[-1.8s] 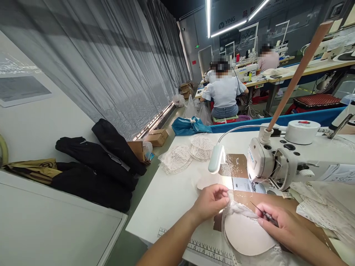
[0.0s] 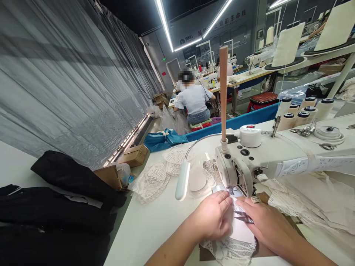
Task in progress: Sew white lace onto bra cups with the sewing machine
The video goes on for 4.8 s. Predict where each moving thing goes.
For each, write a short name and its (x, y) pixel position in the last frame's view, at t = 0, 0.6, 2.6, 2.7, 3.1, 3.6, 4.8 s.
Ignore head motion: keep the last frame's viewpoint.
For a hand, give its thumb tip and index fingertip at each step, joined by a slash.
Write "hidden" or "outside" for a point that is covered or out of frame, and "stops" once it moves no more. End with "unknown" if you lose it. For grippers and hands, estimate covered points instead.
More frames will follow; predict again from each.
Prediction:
black thread snips: (245, 217) (245, 219) (250, 248) (247, 244) (250, 225) (232, 217) (234, 217)
bra cup with white lace: (236, 231) (227, 229) (239, 243) (241, 245) (257, 257) (261, 257) (261, 257)
bra cup with white lace: (197, 180) (197, 180) hidden hidden (212, 235) (220, 250) (216, 243)
left hand: (227, 225)/(234, 199) (228, 217)/(234, 203) unknown
right hand: (254, 219)/(235, 204) (258, 221)/(238, 211) (258, 249)/(251, 253) (253, 246)/(251, 251) (236, 227)/(240, 230) (220, 221)/(225, 231) (227, 217)/(224, 216)

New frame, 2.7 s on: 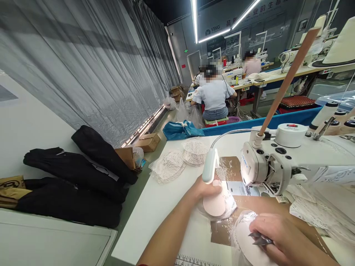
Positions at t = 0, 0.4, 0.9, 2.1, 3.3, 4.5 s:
black thread snips: (261, 239) (267, 222) (250, 210) (251, 211) (259, 210) (259, 213)
bra cup with white lace: (251, 239) (268, 253) (272, 254) stops
bra cup with white lace: hidden (224, 223) (230, 237) (227, 229) (243, 222) (243, 203)
right hand: (267, 242)/(265, 245) (251, 221)/(255, 225) (237, 211)/(240, 221) (245, 209)/(240, 208) (256, 211)/(248, 210) (266, 215)/(252, 206)

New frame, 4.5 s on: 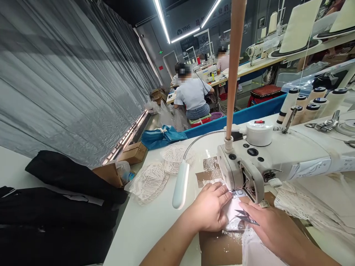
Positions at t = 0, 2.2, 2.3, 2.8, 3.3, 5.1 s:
black thread snips: (247, 217) hidden hidden outside outside hidden
bra cup with white lace: (261, 251) (174, 162) (177, 158) stops
bra cup with white lace: (230, 211) (143, 183) (142, 182) (147, 181) stops
left hand: (225, 217)/(233, 196) (152, 184)/(148, 172) (158, 189)/(152, 174) outside/(274, 261) (350, 223)/(350, 187) outside
right hand: (255, 218)/(241, 210) (172, 174)/(167, 166) (183, 187)/(177, 179) outside/(295, 259) outside (220, 250)/(214, 220)

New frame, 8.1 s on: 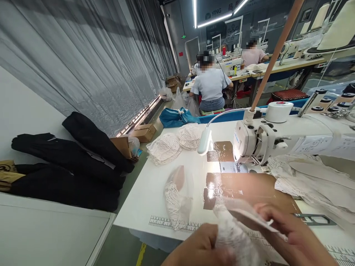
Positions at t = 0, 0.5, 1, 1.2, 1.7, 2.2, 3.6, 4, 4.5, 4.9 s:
bra cup with white lace: (239, 233) (253, 240) (240, 219) (242, 216) (237, 224) (231, 233) (241, 235) (242, 232) (218, 197) (225, 177)
left hand: (239, 253)/(251, 255) (240, 255)/(248, 243) (224, 218)/(228, 207) (222, 212)/(242, 207) (228, 261)/outside (239, 250)/(233, 242) (236, 227)/(230, 226) (244, 228)/(237, 224) (216, 181)/(210, 189) (242, 187)/(244, 193)

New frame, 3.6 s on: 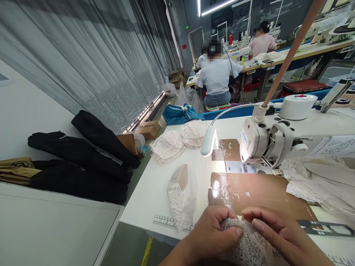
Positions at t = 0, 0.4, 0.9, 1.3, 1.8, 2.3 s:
bra cup with white lace: (248, 242) (250, 238) (226, 198) (233, 176) (236, 183) (233, 172)
left hand: (242, 233)/(236, 230) (251, 236)/(244, 230) (221, 183)/(215, 191) (249, 188)/(250, 195) (246, 181)/(248, 181) (245, 172)/(247, 171)
right hand: (248, 219)/(239, 218) (247, 221)/(258, 234) (267, 203)/(260, 204) (260, 184)/(250, 185) (266, 191)/(247, 184) (265, 185)/(243, 173)

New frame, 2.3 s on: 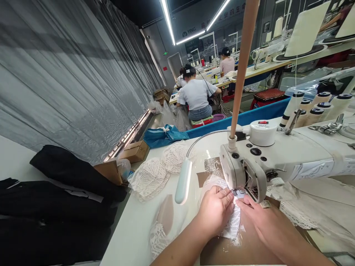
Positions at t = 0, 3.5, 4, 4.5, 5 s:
bra cup with white lace: (223, 207) (152, 221) stops
bra cup with white lace: (164, 227) outside outside outside outside
left hand: (236, 202)/(238, 199) outside outside outside outside
right hand: (260, 214)/(236, 201) outside outside unknown

